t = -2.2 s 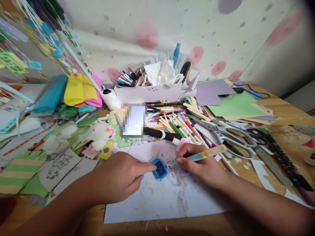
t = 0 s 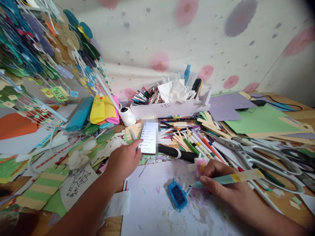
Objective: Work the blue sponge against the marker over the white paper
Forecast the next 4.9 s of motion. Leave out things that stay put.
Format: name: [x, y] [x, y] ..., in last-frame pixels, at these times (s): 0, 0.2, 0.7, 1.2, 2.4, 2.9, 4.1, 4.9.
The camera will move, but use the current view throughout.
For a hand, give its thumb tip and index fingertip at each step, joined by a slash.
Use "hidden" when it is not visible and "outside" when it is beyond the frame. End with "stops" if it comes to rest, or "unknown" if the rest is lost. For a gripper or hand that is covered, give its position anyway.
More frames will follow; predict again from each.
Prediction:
small blue sponge with dark center: [177, 195] [177, 195] [177, 195] [177, 195] [180, 197] [182, 200] stops
teal and yellow marker: [228, 179] [229, 180] [230, 179] [231, 180] [218, 179] [219, 185] [216, 185] [219, 180]
left hand: [138, 148]/[141, 140] [137, 149]/[141, 143] [134, 149]/[139, 142] [133, 150]/[139, 143] [173, 195]/[182, 195] [174, 197]/[180, 201] [174, 195]/[182, 204] [173, 197]/[182, 203]
right hand: [200, 174]/[210, 186] [201, 175]/[211, 186] [201, 175]/[210, 186] [200, 176]/[211, 186] [195, 181]/[207, 186] [193, 186]/[204, 190] [192, 185]/[202, 190] [196, 183]/[207, 189]

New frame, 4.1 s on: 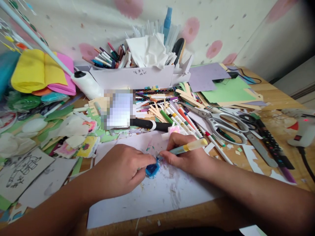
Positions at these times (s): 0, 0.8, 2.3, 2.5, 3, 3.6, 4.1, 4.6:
teal and yellow marker: [184, 149] [187, 144] [187, 148] [186, 151] [186, 151] [186, 151] [188, 145] [189, 144]
left hand: [144, 165]/[152, 170] [144, 166]/[153, 169] [149, 163]/[151, 161] [149, 164]/[149, 163] [149, 164]/[149, 160] [150, 164]/[150, 161] [150, 164]/[152, 160] [149, 164]/[152, 159]

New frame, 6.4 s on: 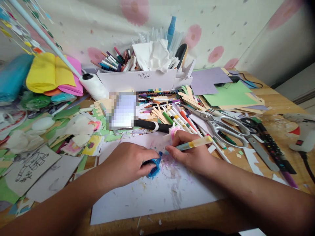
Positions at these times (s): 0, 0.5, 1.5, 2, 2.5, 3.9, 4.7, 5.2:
small blue sponge with dark center: [154, 166] [154, 166] [153, 164] [149, 155] stops
teal and yellow marker: [188, 145] [190, 145] [206, 138] [190, 148] [189, 153] [191, 152] [189, 153] [188, 153]
left hand: [152, 165]/[156, 163] [153, 165]/[156, 163] [141, 171]/[163, 157] [146, 164]/[154, 149] stops
right hand: [168, 149]/[177, 153] [168, 150]/[176, 154] [183, 138]/[188, 144] [167, 154]/[175, 155] [166, 157]/[175, 162] [167, 157]/[177, 161] [166, 156]/[176, 161] [165, 156]/[174, 160]

